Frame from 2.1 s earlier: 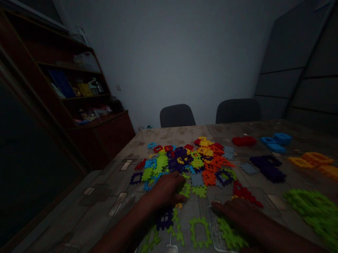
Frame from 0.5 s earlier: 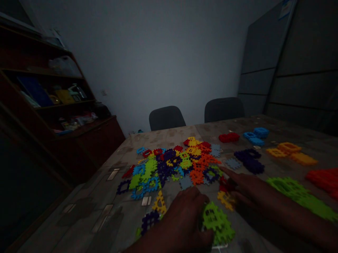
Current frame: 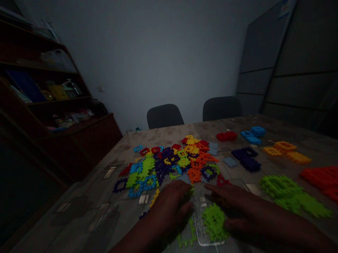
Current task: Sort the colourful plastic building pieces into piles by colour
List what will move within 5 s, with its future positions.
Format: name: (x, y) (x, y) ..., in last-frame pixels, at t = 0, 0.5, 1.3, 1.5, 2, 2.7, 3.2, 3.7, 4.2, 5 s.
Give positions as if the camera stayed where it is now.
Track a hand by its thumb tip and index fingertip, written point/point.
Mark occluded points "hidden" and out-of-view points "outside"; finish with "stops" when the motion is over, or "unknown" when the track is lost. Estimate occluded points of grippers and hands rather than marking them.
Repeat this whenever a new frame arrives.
green arch frame piece: (210, 171) (210, 171) (215, 179) (209, 180) (202, 195) (187, 221) (187, 227) hidden hidden hidden
left hand: (189, 208)/(193, 194) (185, 195)/(191, 186) (182, 189)/(187, 183) (184, 191)/(190, 186) (194, 195)/(199, 181) (182, 218)/(192, 216) outside/(189, 210) outside/(191, 209) outside/(192, 211) outside/(194, 216)
right hand: (229, 219)/(206, 186) (220, 178)/(209, 164) (219, 168)/(212, 161) (214, 172)/(207, 165) (205, 189)/(199, 178) (212, 187)/(204, 183) (230, 237)/(204, 197) (233, 242)/(202, 204) (231, 242)/(202, 203) (223, 233)/(200, 195)

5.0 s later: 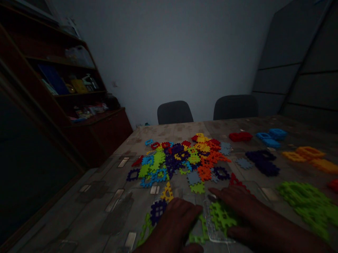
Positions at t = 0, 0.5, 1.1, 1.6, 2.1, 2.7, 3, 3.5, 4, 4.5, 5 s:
stack of green square pieces: (223, 218) (220, 217) (224, 216) (223, 215) (219, 213) (222, 211) (227, 212) (219, 214) (218, 213) (230, 214) (228, 219)
left hand: outside/(204, 212) outside/(204, 214) (199, 252)/(205, 214) outside/(206, 215) outside/(205, 215) outside/(206, 215) outside/(206, 216) outside/(205, 215) (197, 252)/(206, 216) outside/(205, 215) (181, 207)/(188, 192)
right hand: (233, 233)/(211, 193) (230, 237)/(205, 195) (237, 230)/(212, 190) (235, 230)/(212, 190) (224, 229)/(206, 189) (223, 219)/(209, 185) (231, 214)/(217, 178) (224, 231)/(205, 191) (221, 226)/(203, 190) (236, 225)/(214, 184) (236, 236)/(212, 194)

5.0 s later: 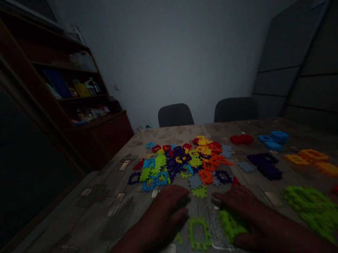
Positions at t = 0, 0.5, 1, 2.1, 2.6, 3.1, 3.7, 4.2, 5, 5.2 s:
stack of green square pieces: (231, 225) (230, 225) (230, 225) (231, 225) (232, 225) (231, 225) (231, 226) (232, 227) (230, 232) (231, 228)
green arch frame piece: (185, 174) (186, 172) (183, 189) (189, 219) (199, 229) (201, 232) hidden hidden hidden hidden
left hand: (183, 211)/(189, 196) (187, 177)/(185, 174) (175, 196)/(179, 193) (183, 239)/(196, 198) (195, 251)/(205, 208) outside/(204, 206) outside/(206, 211) outside/(206, 211) (197, 243)/(203, 209) (191, 237)/(199, 200)
right hand: (240, 243)/(214, 199) (238, 237)/(216, 200) (236, 234)/(217, 198) (236, 227)/(218, 195) (237, 225)/(219, 196) (238, 227)/(220, 197) (241, 234)/(220, 198) outside/(215, 201) outside/(209, 202) outside/(210, 197)

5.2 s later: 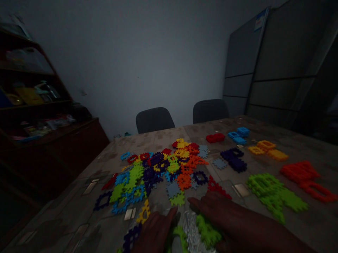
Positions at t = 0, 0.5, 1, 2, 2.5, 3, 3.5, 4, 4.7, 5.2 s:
stack of green square pieces: (208, 231) (229, 200) (278, 170) hidden hidden hidden hidden hidden hidden hidden
green arch frame piece: (178, 240) (188, 228) (237, 184) (266, 182) (264, 182) (261, 184) hidden hidden hidden hidden
left hand: outside/(178, 209) (179, 249)/(187, 194) (240, 200)/(232, 160) (272, 199)/(258, 163) (269, 203)/(266, 178) (252, 211)/(244, 177) (242, 218)/(237, 185) (230, 233)/(232, 197) (223, 239)/(225, 212) (125, 223)/(131, 201)
right hand: outside/(188, 203) (240, 217)/(209, 175) (283, 177)/(256, 148) (287, 190)/(248, 162) (288, 192)/(247, 163) (278, 199)/(241, 162) (270, 197)/(239, 165) (269, 203)/(233, 167) (256, 188)/(234, 164) (218, 241)/(199, 222)

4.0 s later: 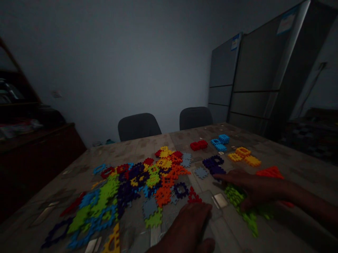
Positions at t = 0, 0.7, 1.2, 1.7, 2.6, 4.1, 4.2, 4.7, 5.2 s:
purple window grid piece: outside outside outside outside (116, 242) outside outside outside outside
purple square frame piece: (181, 190) (181, 190) (181, 190) (181, 190) (179, 192) (175, 246) (175, 249) (177, 243) (180, 238)
left hand: outside/(212, 210) outside/(203, 230) outside/(95, 229) outside/(117, 244) (118, 225)/(126, 208) outside outside outside outside
right hand: (245, 213)/(214, 176) (234, 198)/(215, 173) outside/(175, 246) outside (188, 210)/(180, 193) (175, 235)/(166, 231) (180, 225)/(171, 218) outside/(171, 235) (197, 251)/(177, 238)

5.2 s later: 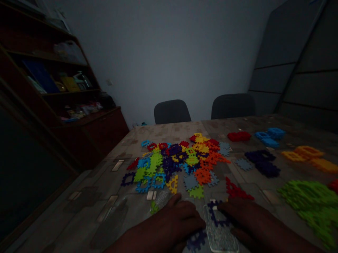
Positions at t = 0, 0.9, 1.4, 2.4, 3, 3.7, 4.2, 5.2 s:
purple window grid piece: (196, 240) (188, 225) (191, 224) (187, 220) stops
purple window grid piece: hidden hidden (168, 166) (167, 165) (170, 169) (181, 191) (180, 195) (183, 205)
purple square frame piece: hidden hidden hidden hidden (187, 160) (207, 188) (216, 192) (217, 192)
left hand: (185, 245)/(210, 234) (191, 240)/(193, 208) (191, 246)/(194, 213) (170, 166)/(171, 156) (164, 166)/(170, 161) (179, 188)/(192, 178) (176, 199)/(181, 182) (179, 221)/(189, 186)
right hand: (238, 230)/(216, 212) (240, 210)/(229, 206) (230, 224)/(212, 204) (223, 213)/(208, 199) (183, 161)/(183, 157) (210, 179)/(202, 178) (226, 193)/(214, 184) (226, 201)/(209, 175)

